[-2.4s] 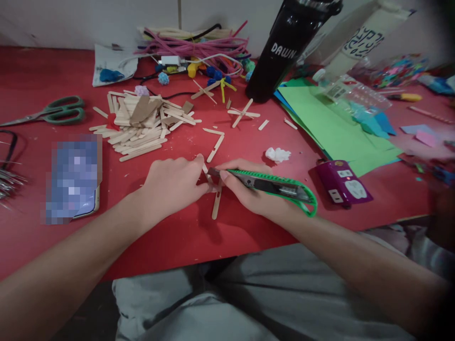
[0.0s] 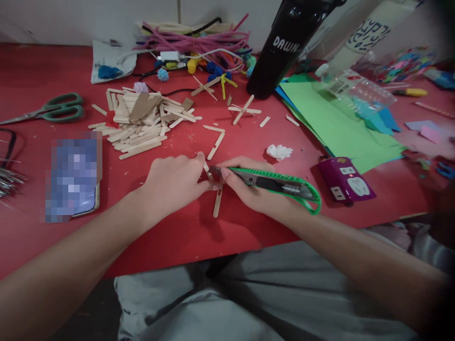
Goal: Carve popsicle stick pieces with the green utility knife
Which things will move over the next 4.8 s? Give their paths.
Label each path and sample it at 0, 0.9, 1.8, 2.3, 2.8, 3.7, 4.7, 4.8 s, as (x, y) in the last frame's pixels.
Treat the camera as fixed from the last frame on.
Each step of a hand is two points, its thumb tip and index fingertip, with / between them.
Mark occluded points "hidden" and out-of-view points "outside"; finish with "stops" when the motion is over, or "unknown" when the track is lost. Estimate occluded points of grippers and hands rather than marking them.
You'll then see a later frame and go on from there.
green utility knife: (272, 184) (269, 178) (270, 183) (272, 185) (268, 180) (263, 187) stops
left hand: (213, 181)/(199, 166) (213, 183)/(199, 158) (205, 178)/(198, 157) (206, 178)/(198, 158) (212, 182)/(199, 157) stops

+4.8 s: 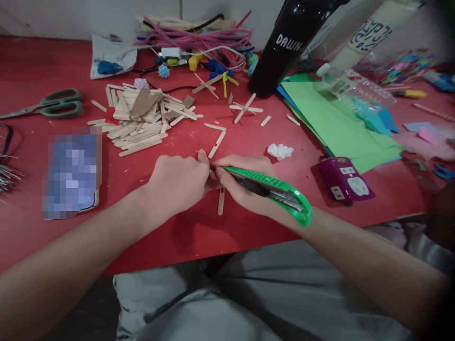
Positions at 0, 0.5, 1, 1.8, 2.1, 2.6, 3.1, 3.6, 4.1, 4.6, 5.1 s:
green utility knife: (267, 188) (268, 191) (268, 194) (277, 181) (263, 183) (256, 185) (257, 184) (261, 178) stops
wooden popsicle stick: (211, 172) (211, 173) (211, 173) (208, 169) (208, 170) (208, 169) (208, 169) (206, 172) (203, 170) (201, 173) (203, 174)
left hand: (210, 180)/(200, 152) (208, 177)/(200, 152) (210, 178)/(199, 152) (220, 181)/(199, 162) (216, 183)/(201, 159) (216, 183)/(200, 160) (215, 182)/(199, 163) (211, 186)/(205, 168) (210, 185)/(206, 146) (208, 187)/(206, 159) (207, 191)/(207, 158)
right hand: (220, 173)/(215, 178) (221, 174)/(214, 180) (221, 177)/(216, 180) (238, 158)/(225, 148) (227, 160)/(218, 153) (222, 164)/(213, 156) (223, 161)/(214, 152) (230, 156)/(226, 143) (226, 157)/(224, 143) (225, 158)/(223, 144) (223, 161)/(223, 145)

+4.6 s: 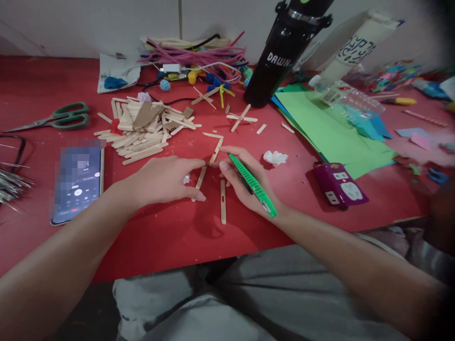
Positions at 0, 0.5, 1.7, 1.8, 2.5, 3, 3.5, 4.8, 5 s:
wooden popsicle stick: (200, 180) (202, 181) (207, 173) stops
left hand: (207, 193)/(205, 166) (206, 197)/(206, 165) (198, 174)/(194, 178) (196, 172)/(192, 176) (198, 168)/(201, 163) (193, 171)/(196, 170) (191, 171)/(191, 174) stops
right hand: (222, 166)/(221, 153) (220, 169)/(220, 153) (220, 175)/(226, 161) (220, 174)/(225, 161) (222, 170)/(229, 159) stops

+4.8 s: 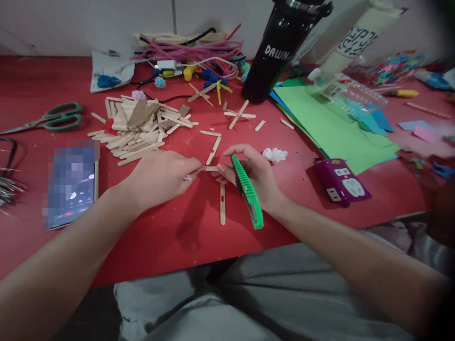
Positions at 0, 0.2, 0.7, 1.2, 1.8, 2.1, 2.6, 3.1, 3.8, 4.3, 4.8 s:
wooden popsicle stick: (205, 169) (205, 170) (205, 169) (205, 170) (205, 171) (202, 168) (198, 171) (198, 171) (197, 172) stops
left hand: (190, 171)/(192, 171) (191, 172)/(190, 174) (192, 175)/(188, 174) (196, 169)/(188, 167) (195, 169)/(190, 166) (179, 155)/(175, 159) (131, 145)/(125, 147) unknown
right hand: (218, 168)/(227, 159) (218, 169)/(227, 159) (217, 169)/(223, 159) (216, 172)/(222, 161) (216, 171)/(221, 162) (216, 171)/(223, 160) (215, 173)/(222, 161) (214, 173)/(221, 162) stops

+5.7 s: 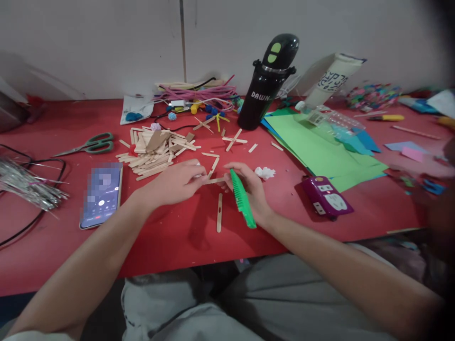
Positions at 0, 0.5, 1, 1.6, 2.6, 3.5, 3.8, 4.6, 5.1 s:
green utility knife: (242, 197) (234, 195) (280, 185) (286, 172) (254, 194) (229, 183) stops
wooden popsicle stick: (211, 181) (213, 178) (215, 172) (211, 174) (203, 168) stops
left hand: (208, 177)/(201, 187) (207, 183)/(198, 192) (207, 178)/(200, 186) (205, 176)/(196, 186) (197, 173)/(194, 181) stops
right hand: (225, 180)/(226, 171) (227, 178)/(232, 174) (235, 176)/(227, 179) (247, 171)/(249, 177) (253, 202)/(253, 196) (223, 183)/(230, 196) (223, 184)/(231, 197) stops

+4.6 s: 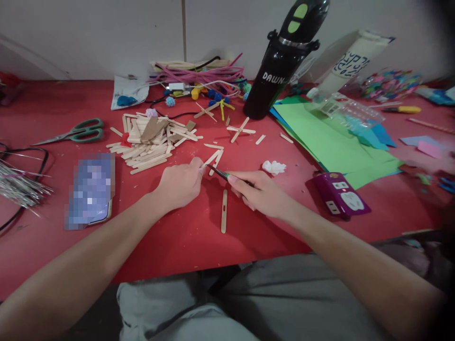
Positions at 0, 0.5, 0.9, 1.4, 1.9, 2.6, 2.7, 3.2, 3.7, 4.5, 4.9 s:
wooden popsicle stick: (209, 161) (208, 161) (207, 160) (209, 160) (210, 160) (210, 160) (210, 159) (209, 159) (212, 160) (213, 159) (208, 150)
left hand: (202, 169)/(197, 172) (201, 167)/(197, 173) (199, 168)/(196, 176) (199, 168)/(196, 177) (199, 169)/(197, 177) (200, 166)/(199, 175) (199, 164)/(198, 173) (200, 164)/(198, 174) (202, 166)/(198, 176) (201, 165)/(200, 173) (198, 160)/(197, 170)

